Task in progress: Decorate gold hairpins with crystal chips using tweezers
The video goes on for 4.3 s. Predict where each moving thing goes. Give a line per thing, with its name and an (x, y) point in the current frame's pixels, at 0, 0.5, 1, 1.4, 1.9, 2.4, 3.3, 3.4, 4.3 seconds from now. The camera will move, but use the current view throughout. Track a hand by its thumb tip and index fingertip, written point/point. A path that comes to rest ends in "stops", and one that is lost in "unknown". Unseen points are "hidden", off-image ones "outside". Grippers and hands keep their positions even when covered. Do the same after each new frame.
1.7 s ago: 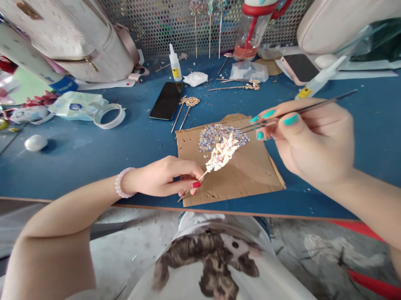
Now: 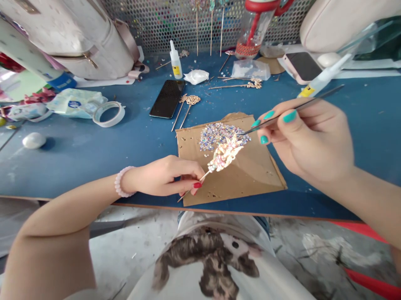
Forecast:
long metal tweezers: (292, 110) (295, 110) (294, 111) (297, 110) (299, 109) (296, 110) (297, 109) (297, 110) (300, 111)
right hand: (277, 115)/(271, 117) (280, 113)/(273, 120) (277, 116)/(271, 116) (278, 117)/(272, 121) (282, 114)/(274, 116) (283, 118)/(272, 117) (284, 118)/(276, 115) (285, 118)/(277, 114) (282, 120)/(275, 121)

